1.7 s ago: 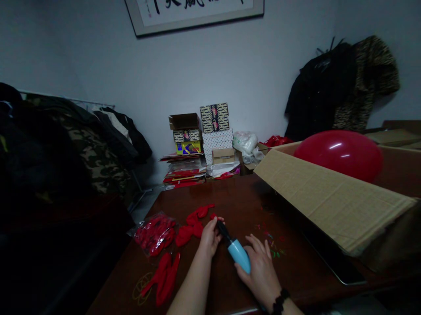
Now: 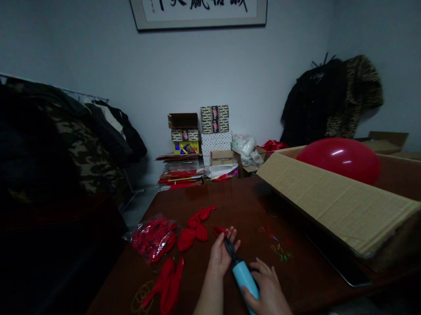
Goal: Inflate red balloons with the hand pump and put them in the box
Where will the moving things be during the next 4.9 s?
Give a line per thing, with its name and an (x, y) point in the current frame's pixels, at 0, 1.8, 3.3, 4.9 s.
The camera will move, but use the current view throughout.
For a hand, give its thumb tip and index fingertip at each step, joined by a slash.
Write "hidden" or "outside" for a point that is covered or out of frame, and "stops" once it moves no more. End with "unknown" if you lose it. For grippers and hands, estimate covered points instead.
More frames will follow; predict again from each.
blue and black hand pump: (243, 276) (240, 280) (246, 293) (250, 298)
red balloon: (219, 230) (218, 218) stops
left hand: (225, 233)/(226, 231) (223, 233)/(224, 237) (221, 234)/(222, 239) (222, 234)/(223, 240)
right hand: (246, 288)/(246, 278) (244, 293)/(245, 282) (254, 303)/(251, 299) (260, 307)/(256, 305)

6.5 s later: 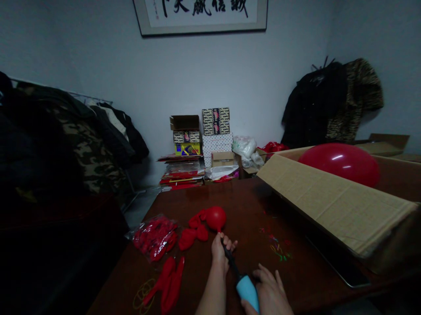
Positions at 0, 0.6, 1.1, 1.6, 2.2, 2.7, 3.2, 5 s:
blue and black hand pump: (246, 289) (238, 281) (247, 301) (246, 294) (239, 284) (244, 296) (249, 299) (250, 300)
right hand: (247, 301)/(251, 291) (239, 292)/(243, 281) unknown

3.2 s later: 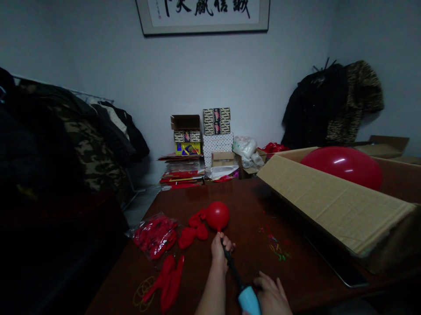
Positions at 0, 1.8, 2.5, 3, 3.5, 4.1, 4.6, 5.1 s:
blue and black hand pump: (248, 297) (249, 298) (247, 294) (247, 296) (244, 287) (237, 281) (248, 298) (251, 305)

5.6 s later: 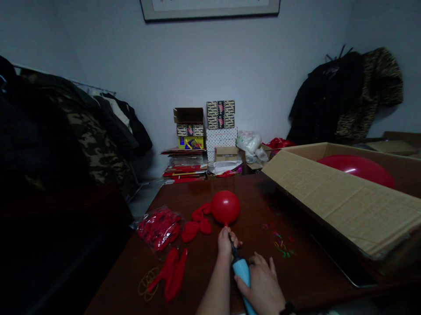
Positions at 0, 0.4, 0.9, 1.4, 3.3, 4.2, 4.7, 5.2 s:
blue and black hand pump: (241, 273) (249, 287) (253, 291) (255, 293) (252, 291) (249, 286) (247, 281) (248, 281)
right hand: (240, 276)/(244, 267) (252, 306)/(256, 288) unknown

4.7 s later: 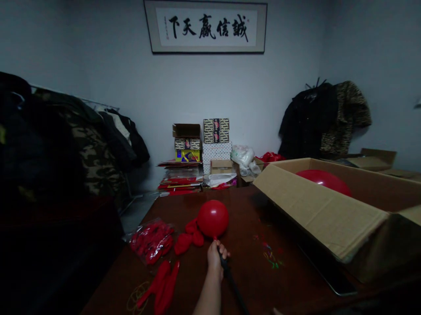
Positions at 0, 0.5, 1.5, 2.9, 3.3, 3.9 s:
blue and black hand pump: (236, 293) (237, 293) (239, 263) (238, 277) (237, 273) (233, 267)
red balloon: (213, 219) (211, 218) (213, 213) (213, 209) stops
left hand: (218, 237)/(218, 245) (216, 237)/(217, 244) (224, 227)/(225, 236) (216, 224)/(220, 233) stops

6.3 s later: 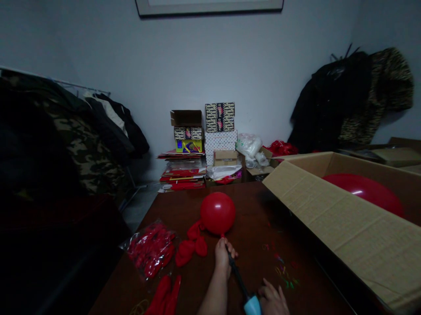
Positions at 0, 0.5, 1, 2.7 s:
blue and black hand pump: (251, 303) (244, 291) (242, 285) (243, 286)

